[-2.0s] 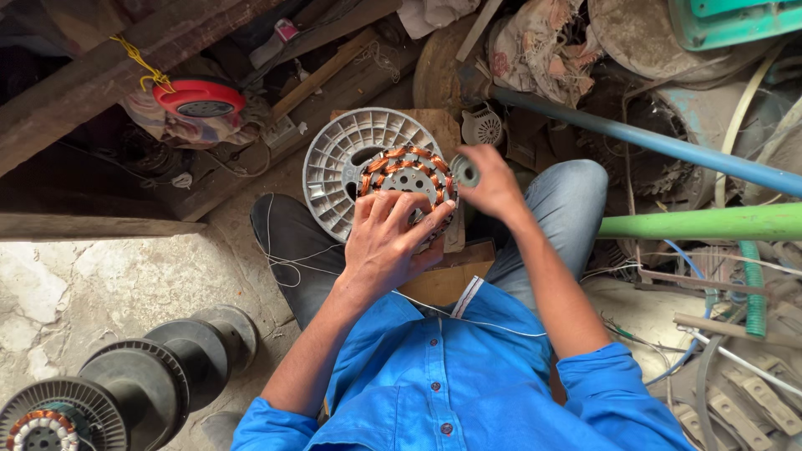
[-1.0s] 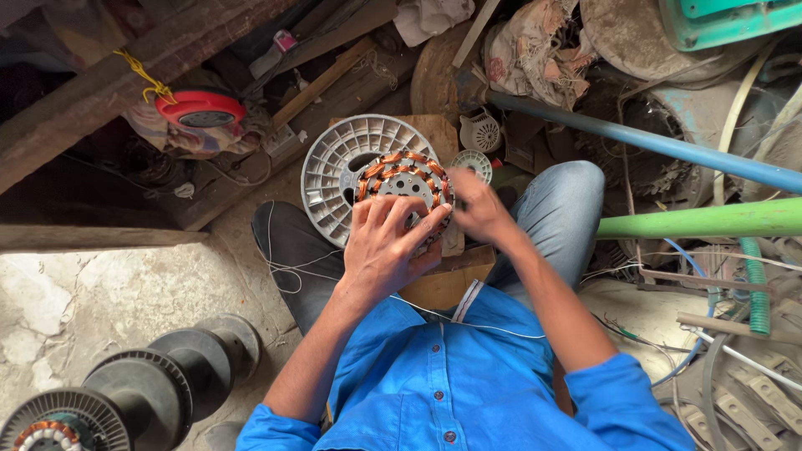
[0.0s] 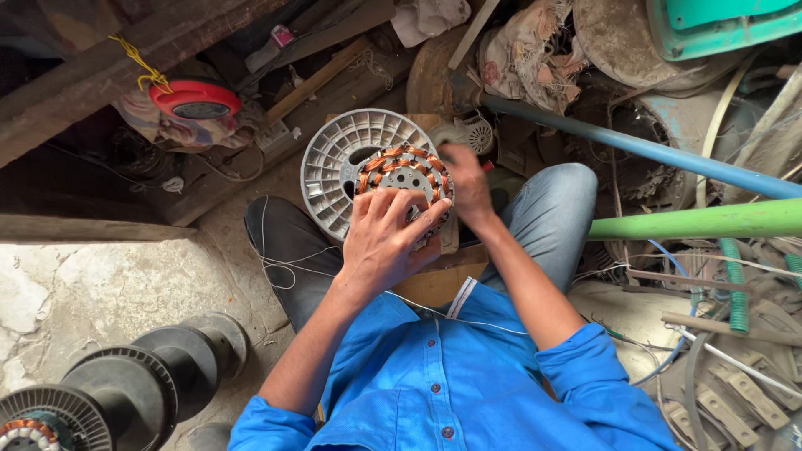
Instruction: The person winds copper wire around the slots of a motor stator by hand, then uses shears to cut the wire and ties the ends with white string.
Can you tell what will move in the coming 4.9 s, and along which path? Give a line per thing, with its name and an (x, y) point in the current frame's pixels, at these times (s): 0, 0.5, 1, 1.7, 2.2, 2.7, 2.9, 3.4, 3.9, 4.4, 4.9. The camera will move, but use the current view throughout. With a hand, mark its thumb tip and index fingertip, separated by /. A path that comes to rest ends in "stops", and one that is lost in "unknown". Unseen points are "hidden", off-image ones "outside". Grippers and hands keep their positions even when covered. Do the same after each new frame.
thin copper wire strand: hidden (493, 167) (497, 203) (541, 155) (464, 195) (455, 219) (453, 224) (455, 220) (446, 223) (455, 224) (447, 198)
right hand: (444, 171)/(442, 152) (437, 177)/(435, 163) (523, 116)/(502, 114) (544, 234)/(544, 225) (466, 198)/(467, 190) (455, 224)/(457, 220) (456, 230)/(457, 225) (457, 223)/(457, 219) (451, 229)/(446, 224) (460, 227)/(456, 222) (447, 207)/(453, 198)

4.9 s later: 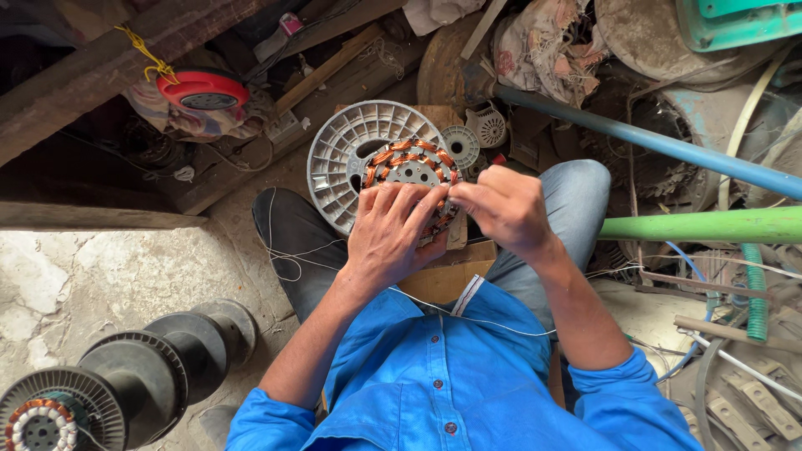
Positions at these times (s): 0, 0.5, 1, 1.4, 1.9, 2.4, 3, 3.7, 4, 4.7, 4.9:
thin copper wire strand: (451, 192) (463, 192) (451, 217) (455, 216) (465, 184) (465, 190) (481, 144) (513, 194) (526, 196) (502, 199) (502, 199)
left hand: (439, 235)/(444, 184) (437, 234)/(453, 199) (438, 229)/(449, 194) (439, 231)/(450, 196) (440, 230)/(461, 197) (438, 233)/(457, 198) (438, 236)/(458, 199) (438, 235)/(456, 197) stops
right hand: (451, 202)/(457, 193) (464, 197)/(465, 194) (451, 225)/(449, 218) (460, 220)/(461, 215) (465, 185)/(475, 176) (466, 195)/(470, 188) (485, 142)/(483, 135) (539, 140)/(546, 131) (580, 164)/(594, 162) (564, 253)/(571, 224) (496, 232)/(502, 211)

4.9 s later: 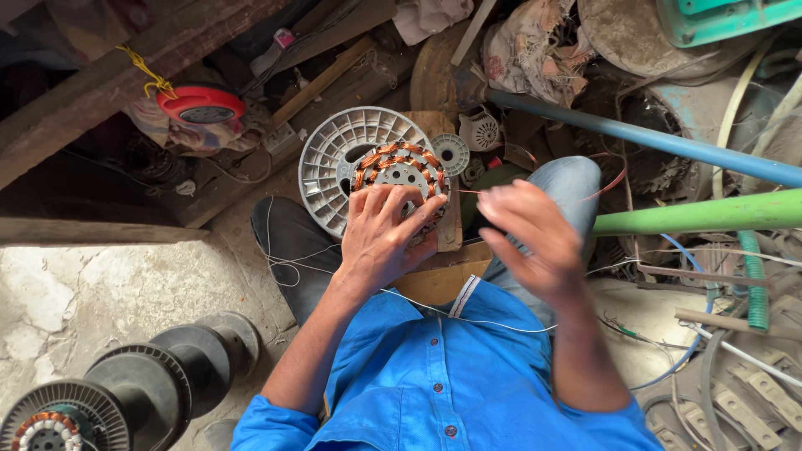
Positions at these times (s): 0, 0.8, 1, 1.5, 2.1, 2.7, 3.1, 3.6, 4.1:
thin copper wire strand: (479, 193) (516, 217) (523, 216) (528, 172) (452, 192) (443, 221) (437, 198) (453, 190) (440, 222)
right hand: (486, 232)/(490, 211) (448, 227)/(446, 220) (447, 227)/(446, 220) (443, 198)/(447, 190) (457, 196)/(460, 191) (448, 225)/(447, 218) (444, 202)/(450, 196) (460, 193)/(460, 188) (446, 226)/(444, 221)

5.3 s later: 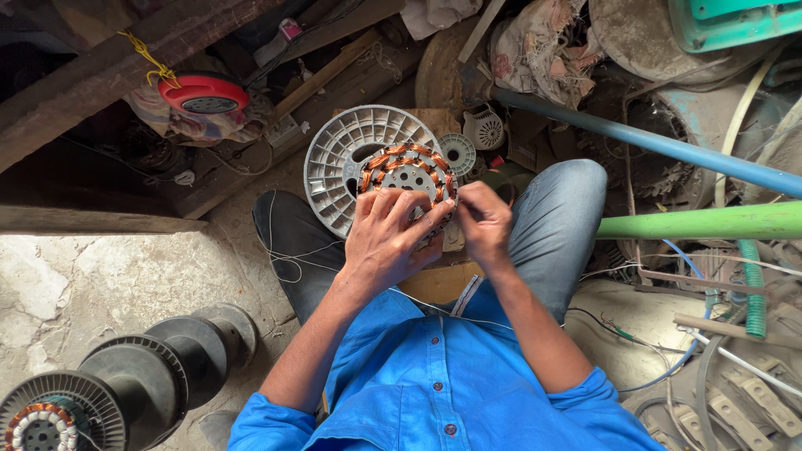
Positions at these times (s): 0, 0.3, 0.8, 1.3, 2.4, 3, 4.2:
thin copper wire strand: (459, 195) (498, 189) (451, 203) (461, 190) (455, 205) (467, 180) (459, 215)
right hand: (451, 202)/(449, 197) (452, 228)/(452, 220) (454, 205)/(456, 199) (466, 193)/(468, 188) (457, 208)/(460, 203) (470, 181)/(471, 175) (460, 220)/(466, 216)

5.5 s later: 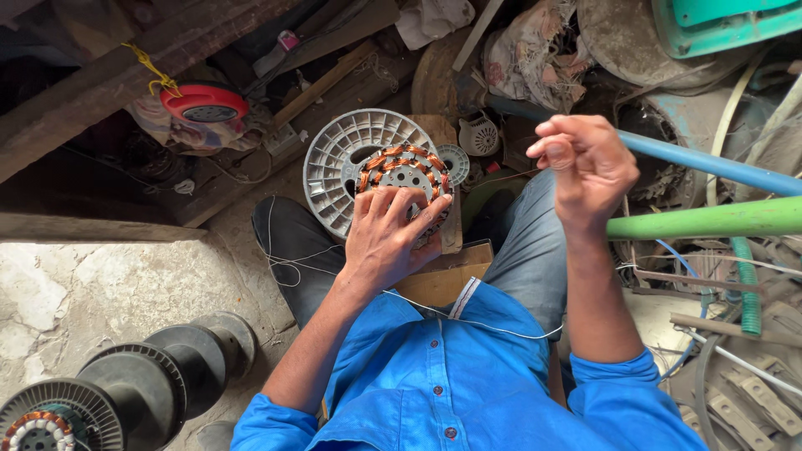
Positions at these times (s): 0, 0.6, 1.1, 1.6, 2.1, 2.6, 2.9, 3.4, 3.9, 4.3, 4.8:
thin copper wire strand: (508, 177) (490, 205) (488, 218) (458, 193) (454, 190) (463, 197) (460, 194) (451, 214) (527, 157) (513, 143) (458, 198)
right hand: (552, 140)/(553, 126) (582, 177)/(591, 167) (512, 241)/(527, 197) (462, 196)/(462, 189) (457, 196)/(455, 187) (465, 200)/(466, 196) (464, 197)/(468, 193) (447, 216)/(445, 215) (459, 227)/(457, 222) (450, 203)/(452, 192) (461, 202)/(457, 200)

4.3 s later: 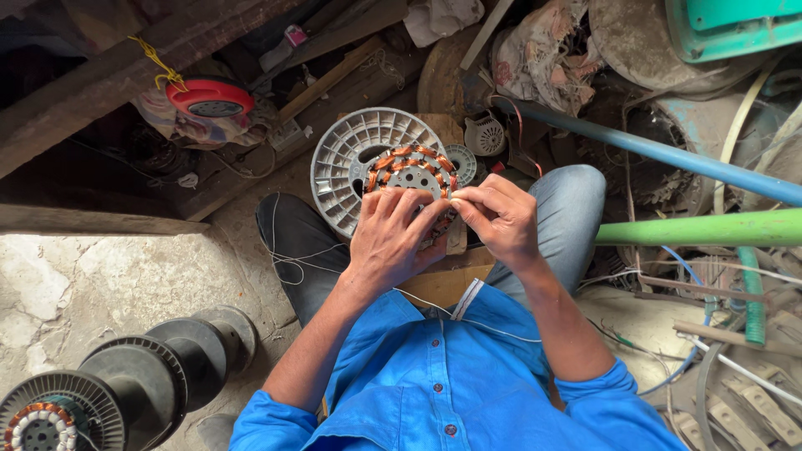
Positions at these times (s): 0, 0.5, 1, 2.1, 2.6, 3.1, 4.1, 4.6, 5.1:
thin copper wire strand: (520, 144) (463, 199) (455, 222) (460, 199) (451, 221) (517, 167) (487, 194) (451, 211) (462, 193)
right hand: (455, 203)/(458, 192) (466, 202)/(462, 200) (456, 230)/(455, 223) (464, 202)/(463, 201) (454, 230)/(452, 222) (454, 203)/(457, 196) (450, 231)/(449, 226) (455, 214)/(456, 211) (466, 197)/(465, 195)

